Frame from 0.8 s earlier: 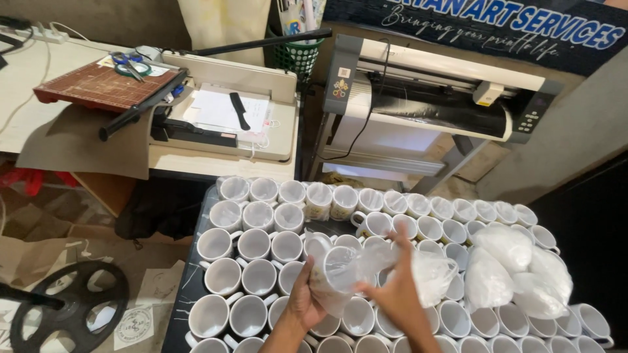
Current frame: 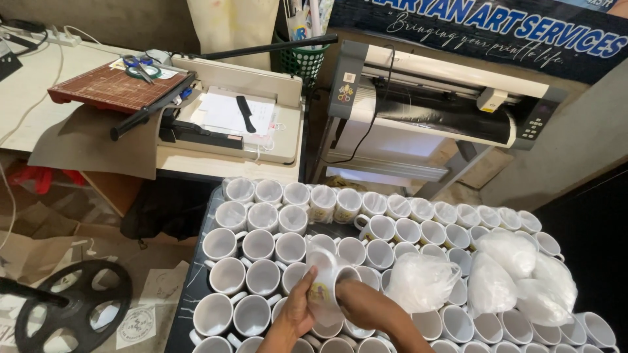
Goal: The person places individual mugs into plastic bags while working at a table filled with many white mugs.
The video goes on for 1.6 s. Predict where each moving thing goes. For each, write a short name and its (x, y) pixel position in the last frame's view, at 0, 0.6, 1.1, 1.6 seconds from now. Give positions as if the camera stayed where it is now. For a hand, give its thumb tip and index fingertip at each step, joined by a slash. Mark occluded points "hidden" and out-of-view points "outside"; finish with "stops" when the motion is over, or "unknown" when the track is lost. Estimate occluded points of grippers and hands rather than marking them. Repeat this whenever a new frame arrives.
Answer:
white mug with yellow print: (328, 287) (331, 281) (322, 286) (334, 239)
clear plastic bag: (325, 294) (332, 285) (323, 293) (328, 240)
left hand: (312, 267)/(332, 268) (311, 262)/(334, 265) (302, 261)/(324, 265) (304, 236)/(326, 246)
right hand: (340, 302)/(329, 296) (329, 312)/(334, 291) (333, 307)/(332, 270) (343, 261)/(339, 223)

